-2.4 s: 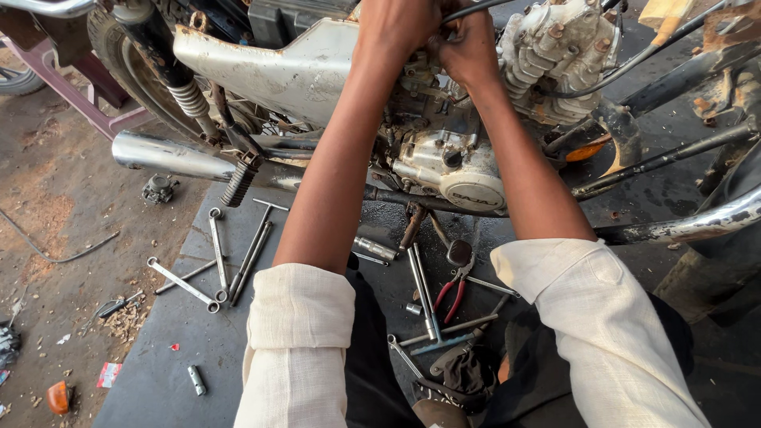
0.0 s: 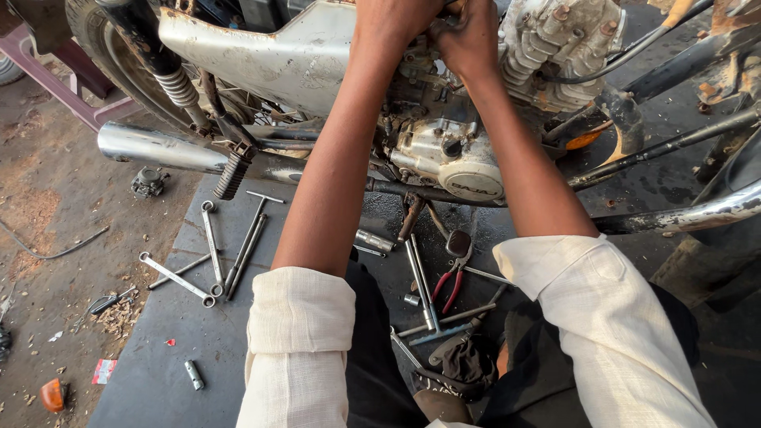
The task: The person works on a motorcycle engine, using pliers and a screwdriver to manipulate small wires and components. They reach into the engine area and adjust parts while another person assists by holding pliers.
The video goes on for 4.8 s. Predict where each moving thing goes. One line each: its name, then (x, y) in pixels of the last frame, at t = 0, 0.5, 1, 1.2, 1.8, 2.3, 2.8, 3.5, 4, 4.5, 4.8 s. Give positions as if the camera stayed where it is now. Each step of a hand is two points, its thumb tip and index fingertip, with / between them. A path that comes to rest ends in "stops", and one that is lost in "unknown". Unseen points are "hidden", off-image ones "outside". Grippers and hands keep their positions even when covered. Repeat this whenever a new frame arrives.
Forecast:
black cable with metal tip: (614, 67) (614, 67) (614, 67) (614, 67) (614, 67) (627, 82) (618, 110) (561, 136) (550, 147) (540, 157) (535, 163)
right hand: (429, 20)/outside (434, 18)/(439, 0) (500, 179)/(508, 175) (643, 182)/(647, 168) (533, 136)/(543, 109) (591, 83)/(585, 80) (668, 93)/(646, 106) (581, 129)/(560, 138) (558, 247)/(562, 267) (442, 271)/(462, 270) (432, 289)/(462, 274)

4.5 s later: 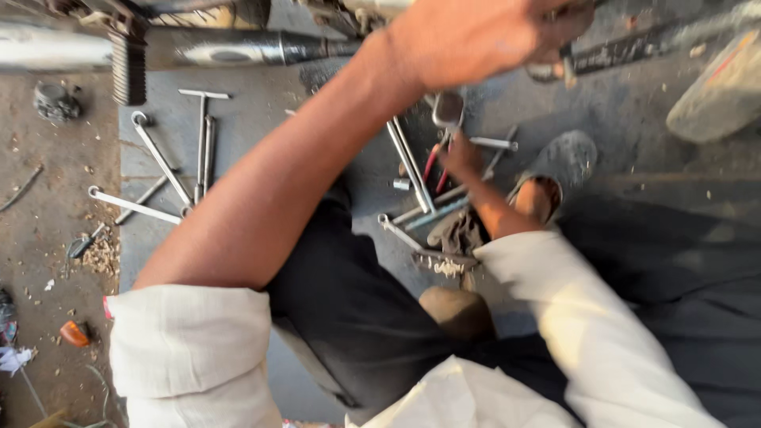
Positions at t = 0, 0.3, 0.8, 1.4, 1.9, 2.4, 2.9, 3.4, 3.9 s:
red-handled pliers: (439, 158) (442, 161) (441, 150) (412, 177) (568, 88) (610, 61) (599, 54) (583, 61) (686, 71)
right hand: (434, 152)/(455, 144) (427, 173)/(457, 148) (435, 141)/(433, 130) (384, 170)/(418, 91) (451, 128)/(498, 44) (453, 124)/(492, 33) (457, 123)/(490, 36) (465, 118)/(482, 51) (458, 126)/(495, 31)

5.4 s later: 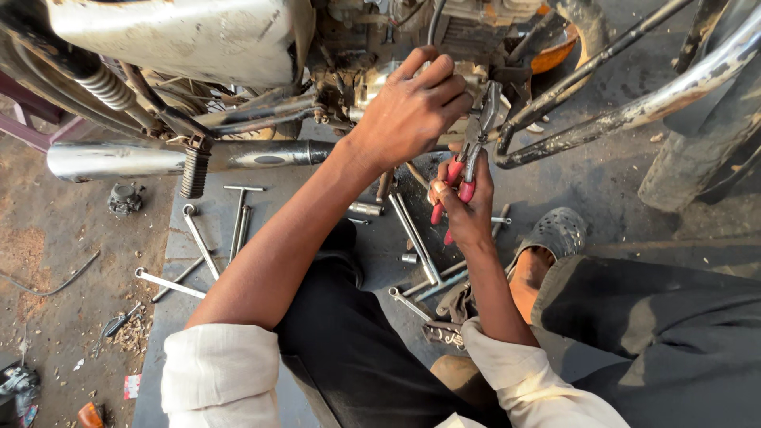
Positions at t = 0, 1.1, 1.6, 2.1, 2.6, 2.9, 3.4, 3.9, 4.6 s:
red-handled pliers: (470, 157) (462, 152) (464, 154) (466, 159) (470, 148) (467, 145) (474, 144) stops
black cable with metal tip: (433, 29) (419, 17) (424, 27) (427, 35) (416, 22) (424, 24) stops
left hand: (453, 120)/(463, 99) (457, 105)/(460, 84) (449, 106)/(458, 92) (449, 118)/(468, 103) (451, 100)/(462, 81) (459, 111)/(470, 84) (463, 115)/(467, 93) (461, 110)/(464, 95) (466, 100)/(472, 88)
right hand: (435, 181)/(451, 145) (434, 182)/(462, 127) (432, 171)/(445, 140) (432, 178)/(446, 151) (440, 167)/(453, 133) (438, 161)/(451, 129) stops

